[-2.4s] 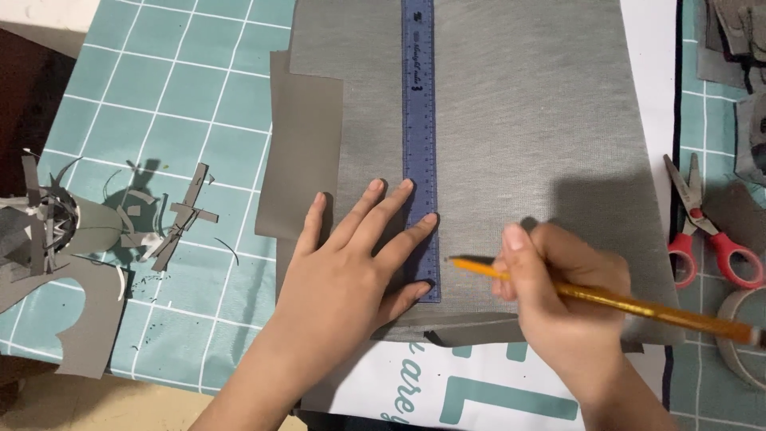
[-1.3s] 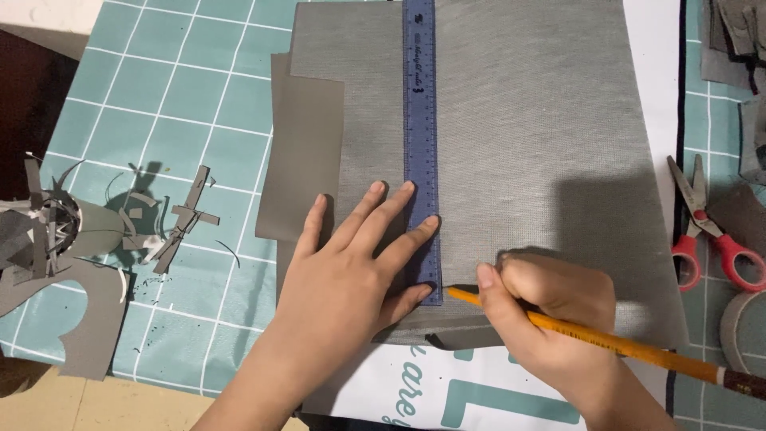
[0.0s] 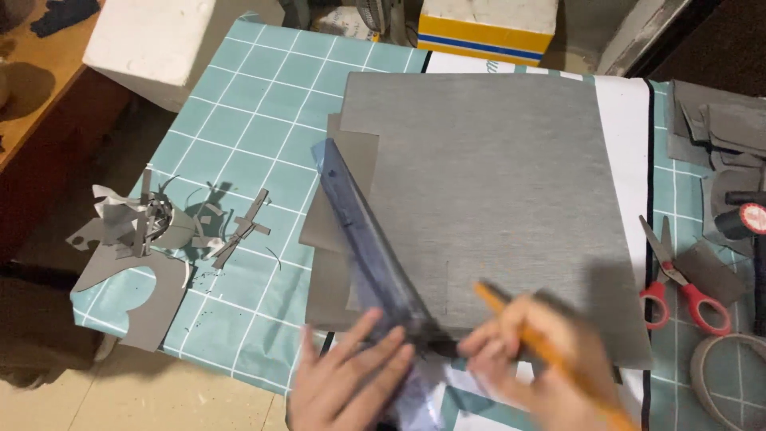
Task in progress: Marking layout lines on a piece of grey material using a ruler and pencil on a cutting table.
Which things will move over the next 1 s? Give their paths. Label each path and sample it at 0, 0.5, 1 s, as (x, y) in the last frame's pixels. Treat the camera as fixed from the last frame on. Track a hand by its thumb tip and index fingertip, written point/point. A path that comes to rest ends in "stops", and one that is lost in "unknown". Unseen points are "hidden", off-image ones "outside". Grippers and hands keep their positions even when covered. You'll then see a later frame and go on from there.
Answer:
blue translucent ruler: (381, 278) (474, 292) (531, 301)
orange pencil: (553, 357) (638, 308) (702, 272)
left hand: (403, 378)/(413, 353) (498, 410)/(504, 404) (448, 360)/(462, 357)

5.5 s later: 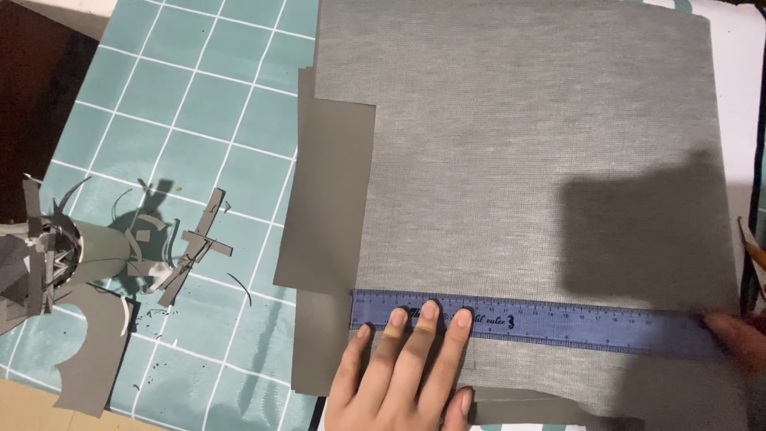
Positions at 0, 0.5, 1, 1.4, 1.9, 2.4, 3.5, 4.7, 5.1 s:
blue translucent ruler: (563, 324) (563, 327) (563, 315) (563, 318) (578, 324) (571, 334) (582, 340) (579, 337) (603, 343)
orange pencil: hidden hidden (760, 257) outside outside (643, 302) (702, 405) (727, 368) (555, 329)
left hand: (470, 396)/(463, 314) (469, 398)/(464, 314) (450, 392)/(486, 330) (468, 389)/(483, 331) (474, 387)/(489, 339) outside/(485, 338) stops

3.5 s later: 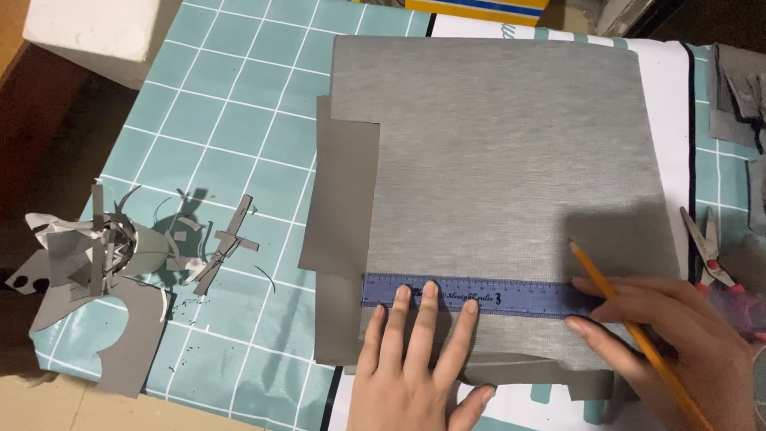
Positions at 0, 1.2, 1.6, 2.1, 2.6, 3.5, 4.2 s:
orange pencil: (644, 342) (648, 298) (524, 286) (490, 289) (550, 298) (608, 284) (495, 289)
right hand: (571, 325)/(592, 314) (688, 295)/(596, 282) (448, 252)/(452, 281) (423, 260)/(450, 295) (474, 268)/(482, 301) (541, 252)/(544, 291) (427, 263)/(448, 293)

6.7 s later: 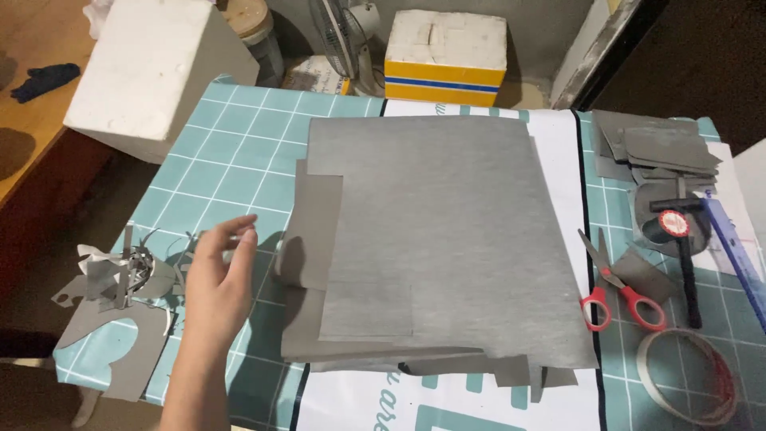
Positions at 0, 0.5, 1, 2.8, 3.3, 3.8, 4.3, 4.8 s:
blue translucent ruler: hidden hidden (749, 290) (497, 256) (497, 256) (467, 275) (453, 274) (451, 276)
orange pencil: hidden hidden hidden (548, 269) (551, 271) (519, 284) (521, 284) (548, 274)
left hand: (247, 234)/(257, 218) (326, 297)/(322, 316) (286, 287)/(286, 300) unknown

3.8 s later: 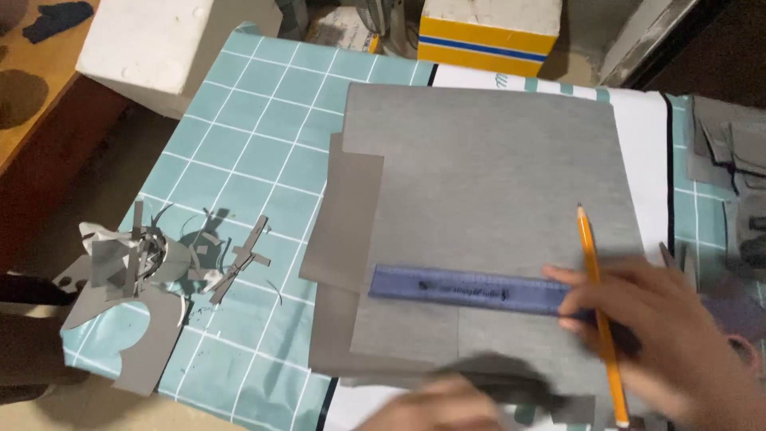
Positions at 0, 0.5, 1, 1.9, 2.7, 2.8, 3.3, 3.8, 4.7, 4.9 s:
blue translucent ruler: (533, 296) (521, 298) stops
orange pencil: (602, 317) (601, 316) (637, 306) (638, 307) (620, 314) (619, 315) (645, 309) (590, 268) (578, 318) (573, 323)
left hand: outside (444, 352)/(434, 294) (436, 349)/(421, 291) (425, 342)/(423, 301) (435, 343)/(445, 295) stops
right hand: (562, 324)/(571, 318) (570, 320)/(559, 316) (573, 322)/(593, 324) (573, 327)/(585, 335) (568, 325)/(564, 314) (567, 321)/(565, 311) (588, 306)/(606, 316) (490, 238)/(519, 254) (511, 333)/(533, 299) (518, 330)/(531, 310)

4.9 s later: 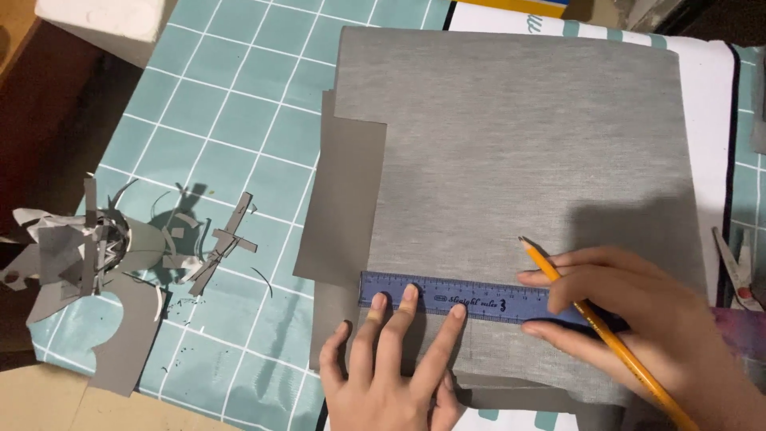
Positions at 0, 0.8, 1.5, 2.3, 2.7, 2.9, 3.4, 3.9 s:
blue translucent ruler: (545, 306) (546, 310) (530, 301) stops
orange pencil: (608, 336) (661, 301) (619, 294) stops
right hand: (539, 338)/(557, 319) (645, 244)/(563, 244) (513, 241)/(545, 305) (513, 240)/(536, 306) (516, 240)/(538, 305) (517, 239)/(531, 304) stops

